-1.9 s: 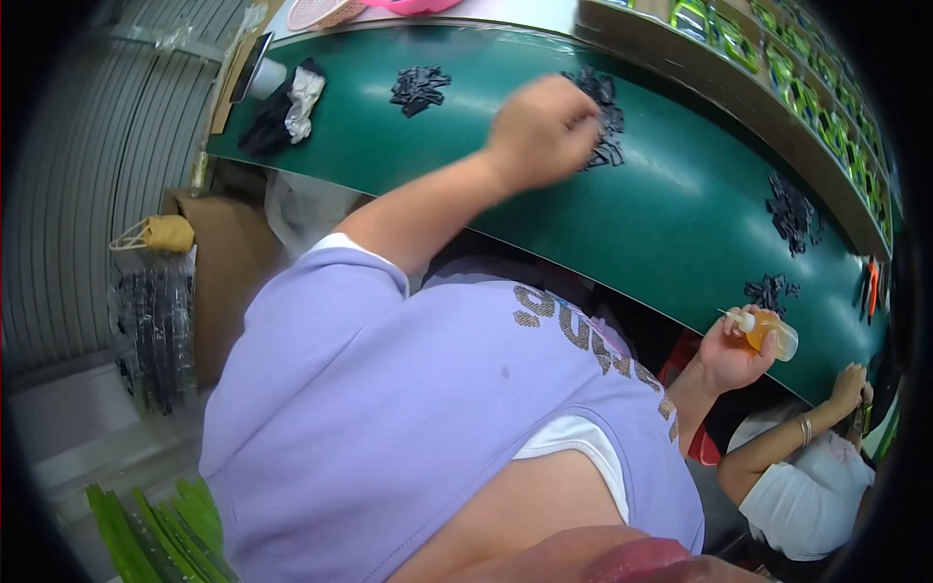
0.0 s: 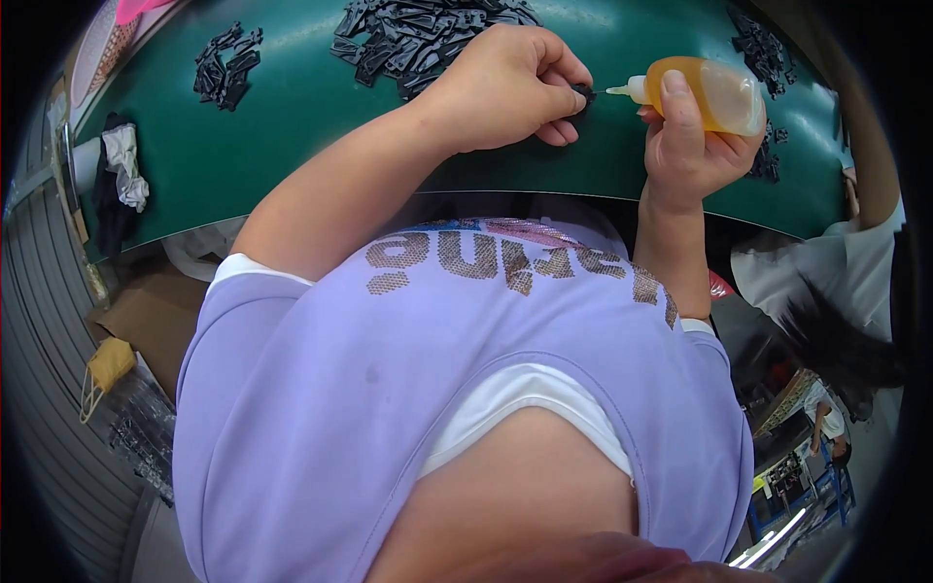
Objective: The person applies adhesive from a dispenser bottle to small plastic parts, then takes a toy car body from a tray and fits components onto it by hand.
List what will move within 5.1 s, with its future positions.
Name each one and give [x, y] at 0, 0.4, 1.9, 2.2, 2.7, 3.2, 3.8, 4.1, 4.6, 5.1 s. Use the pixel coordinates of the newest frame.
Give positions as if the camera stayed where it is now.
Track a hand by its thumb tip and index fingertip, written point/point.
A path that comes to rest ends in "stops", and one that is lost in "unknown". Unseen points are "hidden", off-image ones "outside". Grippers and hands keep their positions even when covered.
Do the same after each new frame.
squeeze bottle of amber glue: [700, 95] [695, 91] [681, 95] [750, 109] [737, 92] [735, 98] [698, 94] [696, 94] [690, 90] [689, 103]
small black plastic part: hidden hidden hidden hidden [267, 33] [383, 39] [574, 103] [574, 102] [575, 102] [571, 109]
right hand: [664, 77]/[697, 74] [665, 77]/[697, 72] [658, 86]/[681, 71] [759, 108]/[745, 84] [737, 85]/[729, 66] [736, 85]/[735, 74] [672, 80]/[700, 71] [671, 81]/[697, 71] [671, 79]/[687, 63] [664, 93]/[688, 76]

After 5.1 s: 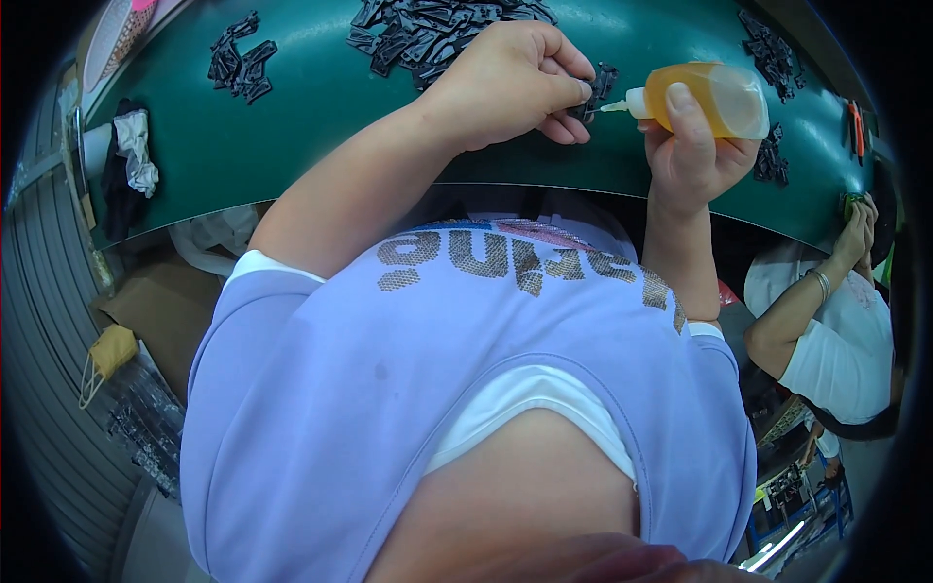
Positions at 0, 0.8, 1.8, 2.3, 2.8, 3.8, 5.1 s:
squeeze bottle of amber glue: [701, 101] [686, 97] [742, 93] [740, 93] [716, 96] [709, 97] [734, 108]
right hand: [677, 90]/[700, 74] [656, 92]/[681, 71] [738, 79]/[740, 68] [733, 81]/[735, 69] [698, 83]/[710, 69] [687, 84]/[701, 74] [696, 89]/[712, 77]

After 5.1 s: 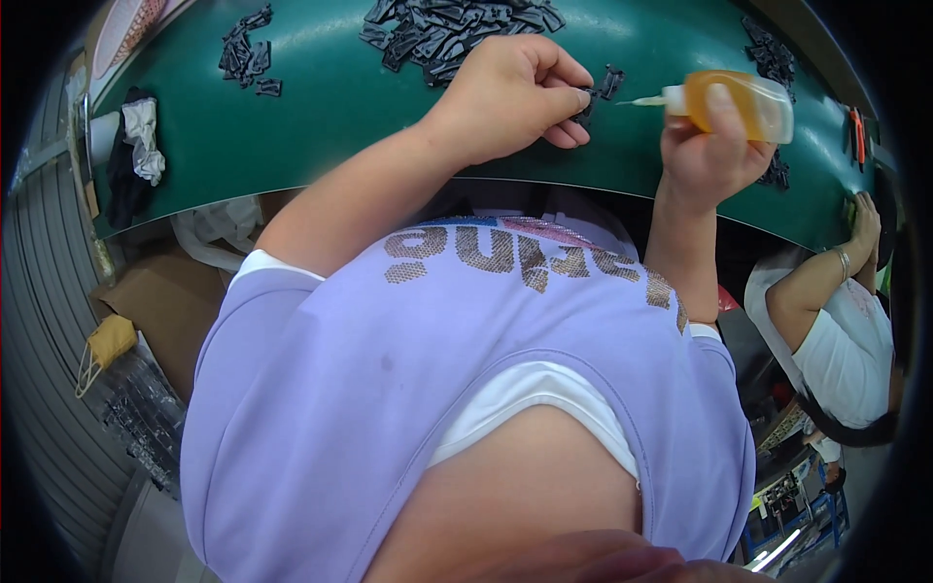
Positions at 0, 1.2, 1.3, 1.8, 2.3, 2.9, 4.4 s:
squeeze bottle of amber glue: [733, 106] [764, 193] [761, 193] [696, 118] [713, 2] hidden hidden
left hand: [583, 97]/[579, 85] [767, 56]/[755, 31] [775, 51]/[764, 27] [684, 142]/[754, 109] [735, 16]/outside unknown
right hand: [696, 88]/[712, 77] [756, 180]/[763, 177] [752, 176]/[759, 172] [725, 106]/[702, 87] [710, 85]/[658, 52] [409, 231]/[422, 183] [271, 385]/[262, 347]

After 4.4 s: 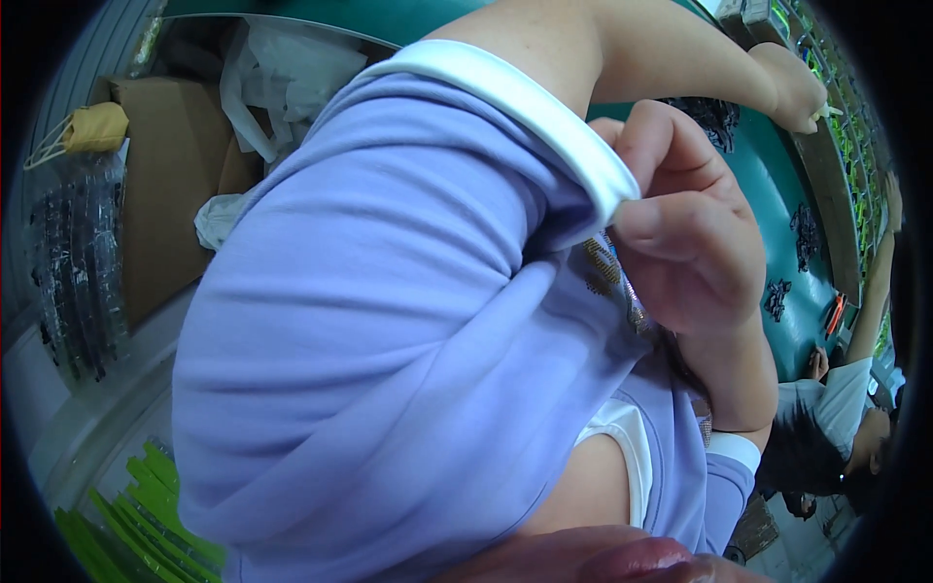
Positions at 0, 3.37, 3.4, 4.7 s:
squeeze bottle of amber glue: [819, 108] [836, 170] [837, 169] [773, 282]
left hand: [814, 119]/[810, 111] [829, 192]/[819, 166] [830, 189]/[819, 164] [728, 244]/[762, 200]
right hand: [639, 230]/[632, 192] [700, 283]/[713, 209] [694, 279]/[712, 207] [753, 256]/[770, 252]

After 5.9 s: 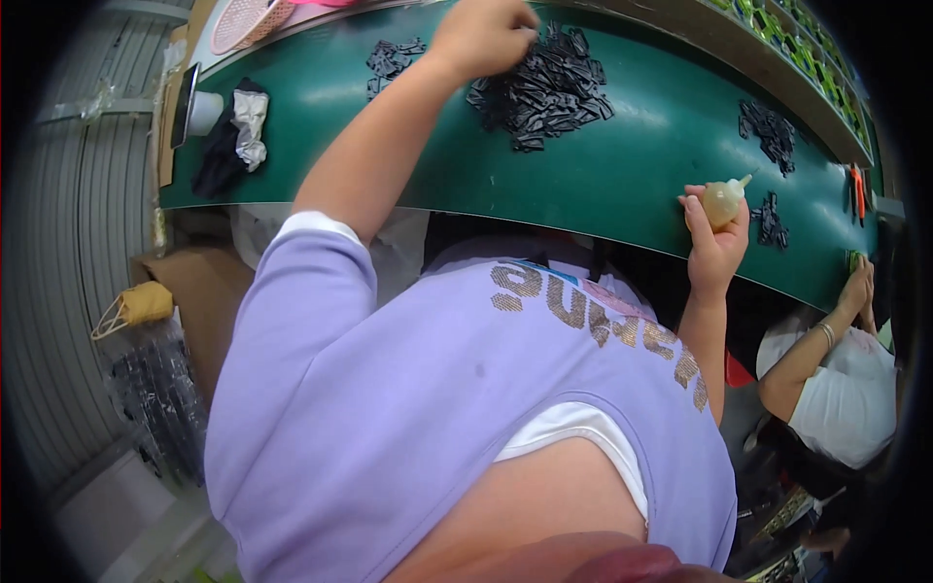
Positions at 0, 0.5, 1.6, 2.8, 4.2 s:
squeeze bottle of amber glue: [722, 201] [718, 200] [797, 250] [754, 204] [749, 210]
left hand: [528, 40]/[528, 40] [523, 56]/[525, 40] [668, 189]/[677, 169] [671, 189]/[669, 178] [675, 193]/[675, 182]
right hand: [689, 195]/[704, 185] [686, 196]/[703, 186] [807, 280]/[810, 235] [739, 184]/[745, 179] [735, 191]/[738, 191]

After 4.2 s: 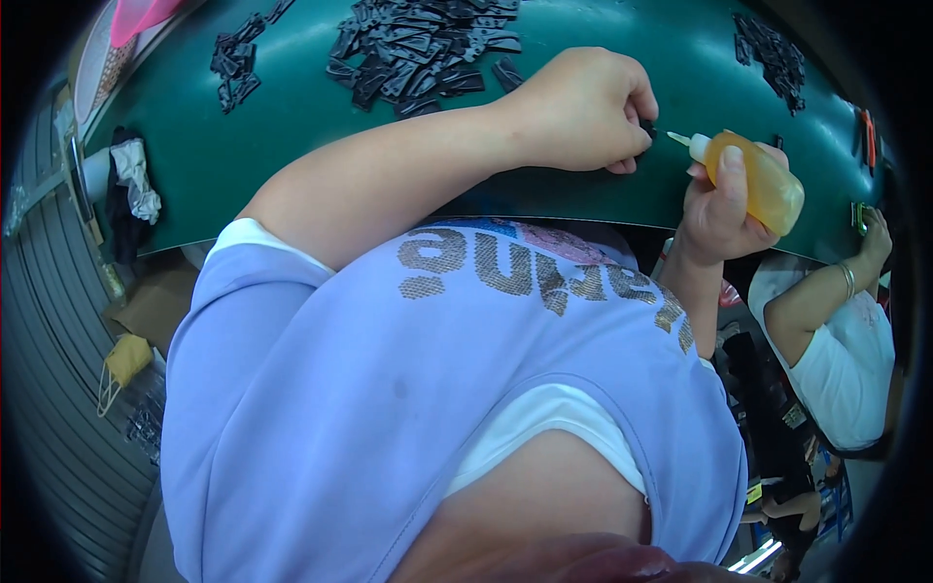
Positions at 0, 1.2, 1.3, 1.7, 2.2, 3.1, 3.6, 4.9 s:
squeeze bottle of amber glue: [751, 181] [748, 182] [756, 187] [750, 203] [741, 193] [797, 281] [784, 244] [769, 203]
small black plastic part: [506, 74] [506, 74] [506, 74] [506, 74] [506, 74] [506, 74] [505, 80] [664, 141]
left hand: [646, 140]/[645, 121] [648, 139]/[647, 125] [647, 139]/[647, 125] [647, 131]/[645, 117] [640, 132]/[640, 116] [705, 189]/[716, 161] [483, 76]/[489, 51] [663, 145]/[662, 132]
right hand: [733, 152]/[737, 150] [722, 151]/[730, 149] [733, 157]/[741, 154] [731, 183]/[739, 179] [719, 175]/[728, 170] [798, 288]/[797, 260] [780, 243]/[785, 213] [756, 177]/[759, 174]

